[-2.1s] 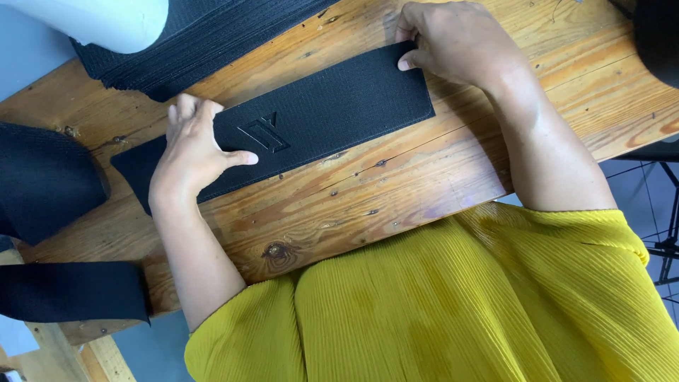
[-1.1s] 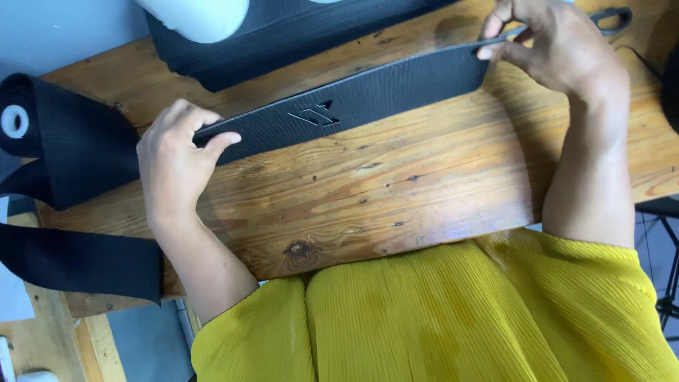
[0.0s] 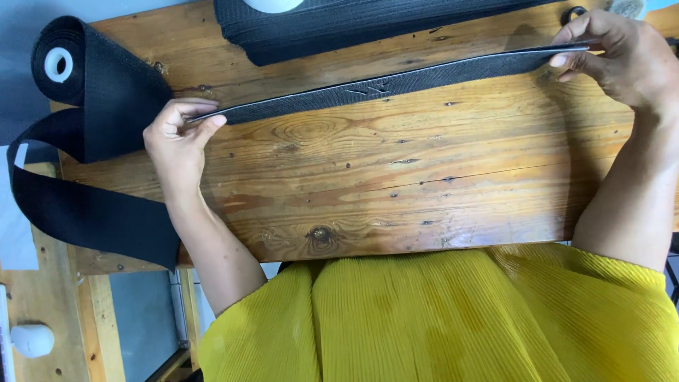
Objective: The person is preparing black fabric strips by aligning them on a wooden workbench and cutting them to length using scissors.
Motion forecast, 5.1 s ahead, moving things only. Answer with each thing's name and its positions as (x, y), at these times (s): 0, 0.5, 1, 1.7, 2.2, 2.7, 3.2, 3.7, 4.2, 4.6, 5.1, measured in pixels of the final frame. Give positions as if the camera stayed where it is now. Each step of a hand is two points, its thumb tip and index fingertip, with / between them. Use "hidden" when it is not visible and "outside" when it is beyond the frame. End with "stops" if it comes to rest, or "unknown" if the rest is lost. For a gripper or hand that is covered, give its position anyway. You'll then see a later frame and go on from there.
black fabric strips with logo: (384, 87) (349, 86) (348, 88) (354, 87) (352, 85) (351, 84) stops
left hand: (226, 115)/(213, 108) (189, 111)/(178, 106) (180, 105)/(173, 100) (177, 105)/(175, 115) (178, 106)/(171, 115) (179, 106)/(175, 115) (180, 107)/(173, 112) (178, 106)/(173, 114) (173, 103)/(172, 113) (176, 106)/(171, 114) (178, 108)/(168, 116)
right hand: (549, 60)/(557, 49) (521, 70)/(525, 56) (510, 72)/(526, 67) (520, 70)/(529, 65) (522, 68)/(532, 61) (521, 66)/(538, 60) (521, 64)/(537, 55) (518, 69)/(533, 59) (514, 70)/(534, 71) (516, 65)/(535, 64) (520, 61)/(537, 61)

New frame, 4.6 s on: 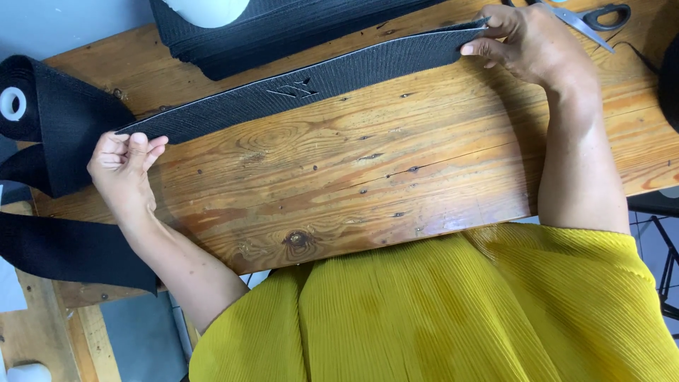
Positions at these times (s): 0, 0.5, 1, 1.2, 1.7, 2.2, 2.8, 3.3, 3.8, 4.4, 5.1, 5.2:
left hand: (139, 130)/(135, 139) (142, 132)/(132, 141) (144, 132)/(135, 138) (147, 132)/(139, 137) (160, 133)/(156, 137) (161, 135)/(158, 140) (146, 138)/(144, 139) (144, 139)/(141, 142) (148, 143)/(145, 149) (264, 86)/(241, 45) (452, 38)/(452, 39) (448, 33)/(452, 38)
right hand: (467, 50)/(485, 47) (470, 45)/(487, 44) (470, 41)/(477, 46) (470, 41)/(471, 47) (473, 40)/(472, 48) (474, 42)/(478, 48) (458, 53)/(488, 55) (457, 52)/(490, 56) (458, 54)/(488, 58) (459, 57)/(468, 62) (457, 61)/(461, 64) (460, 63)/(463, 66)

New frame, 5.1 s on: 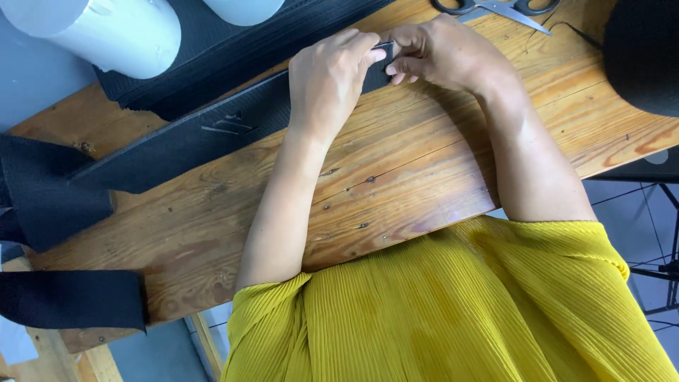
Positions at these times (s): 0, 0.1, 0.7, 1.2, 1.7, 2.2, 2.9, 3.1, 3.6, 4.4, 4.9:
black fabric strips with logo: (242, 120) (241, 116) (240, 130) (248, 130) (254, 149) (274, 174) (254, 177) (252, 175) (246, 177) stops
left hand: (373, 50)/(373, 51) (367, 46)/(372, 50) (373, 72)/(365, 55) (199, 155)/(168, 151) (136, 193)/(129, 187) (193, 210)/(184, 204) (359, 82)/(320, 98) (354, 85)/(312, 98) (346, 81)/(309, 97) (351, 103)/(331, 101) (351, 100)/(337, 99)
right hand: (391, 68)/(394, 70) (394, 69)/(397, 71) (387, 77)/(390, 76) (394, 70)/(391, 71) (409, 81)/(414, 82) (399, 105)/(416, 99) (378, 113)/(393, 111) (377, 114)/(392, 110) (363, 109)/(389, 110) (367, 112)/(388, 114) (371, 109)/(388, 124)

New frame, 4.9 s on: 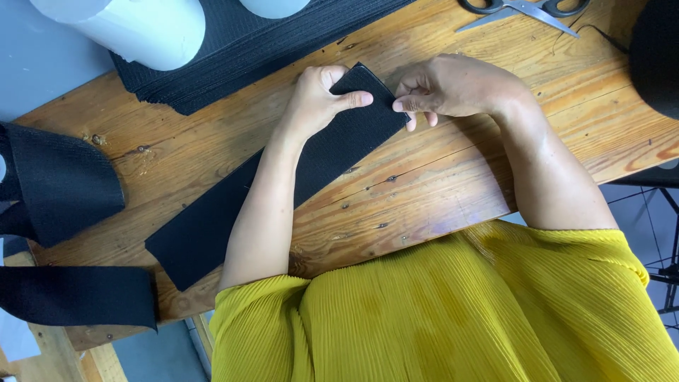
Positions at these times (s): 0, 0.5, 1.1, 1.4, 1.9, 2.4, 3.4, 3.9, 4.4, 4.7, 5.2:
black fabric strips with logo: (265, 177) (263, 178) (262, 178) (262, 178) (259, 179) (260, 180) (249, 191) stops
black-handled scissors: (522, 6) (522, 6) (523, 4) (502, 30) (444, 76) (447, 76) stops
left hand: (375, 99)/(359, 98) (376, 97)/(359, 98) (377, 97)/(328, 93) (375, 98)/(332, 95) (374, 96)/(344, 98) (377, 96)/(327, 93) (370, 92)/(329, 100) (357, 94)/(311, 100) stops
right hand: (396, 108)/(413, 124) (396, 109)/(417, 121) (474, 12)/(498, 3) (471, 31)/(480, 23) (443, 27)/(450, 22) (392, 115)/(411, 125) (369, 125)/(374, 139) (368, 120)/(385, 141) (367, 121)/(378, 139) (370, 122)/(384, 137) (496, 62)/(452, 38)

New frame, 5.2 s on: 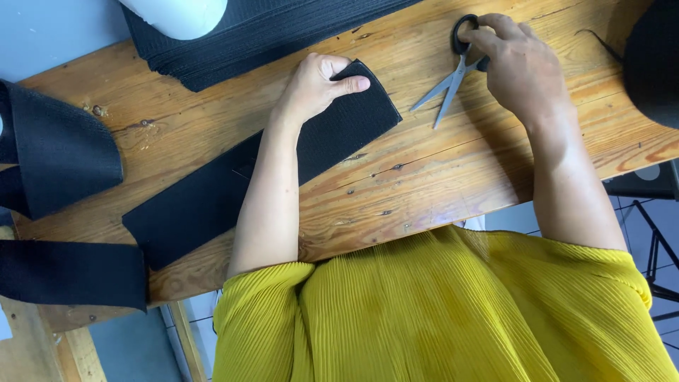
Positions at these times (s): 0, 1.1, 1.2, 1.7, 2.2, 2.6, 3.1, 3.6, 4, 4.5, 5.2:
black fabric strips with logo: (257, 168) (254, 168) (255, 168) (253, 165) (253, 165) (254, 166) (253, 166) (245, 169) (236, 180) stops
black-handled scissors: (459, 73) (513, 73) (520, 80) (524, 108) (472, 145) (465, 88) (424, 72) (397, 85) (384, 80) (381, 84) (387, 79)
left hand: (371, 84)/(325, 83) (369, 80)/(322, 80) (369, 80)/(322, 80) (368, 80)/(321, 80) (367, 78)/(324, 85) (369, 80)/(321, 81) (371, 81)/(326, 82) (369, 84)/(340, 87) (357, 88)/(319, 88) (351, 90)/(307, 86) (351, 103)/(304, 82)
right hand: (503, 60)/(464, 35) (534, 102)/(541, 86) (536, 108)/(526, 102) (569, 147)/(491, 165) (515, 183)/(450, 199) (416, 124)/(428, 114) (393, 113)/(415, 93) (385, 118)/(409, 100) (376, 117)/(397, 100) (375, 117)/(393, 100) (371, 111)/(396, 96)

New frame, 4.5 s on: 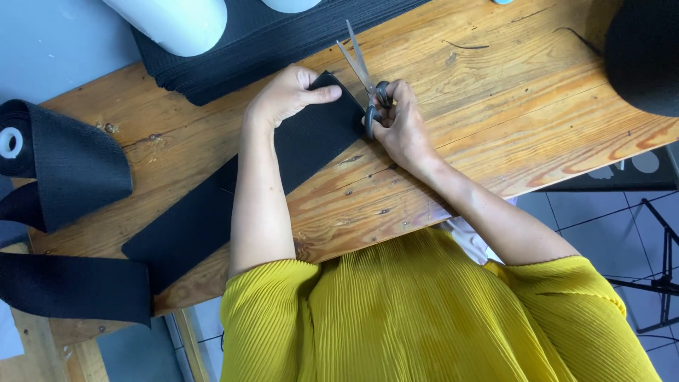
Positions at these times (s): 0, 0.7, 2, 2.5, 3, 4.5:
black fabric strips with logo: (233, 187) (235, 184) (237, 182) (249, 175) (254, 173) (365, 92)
black-handled scissors: (370, 87) (375, 81) (447, 78) (450, 67) (447, 63) hidden
left hand: (342, 94)/(301, 92) (344, 107)/(299, 89) (342, 104)/(318, 102) (361, 107)/(339, 102) (373, 106)/(347, 104) (220, 145)/(217, 155)
right hand: (368, 119)/(382, 101) (363, 114)/(385, 97) (460, 103)/(483, 84) (467, 93)/(488, 66) (378, 114)/(379, 92) (500, 37)/(507, 38)

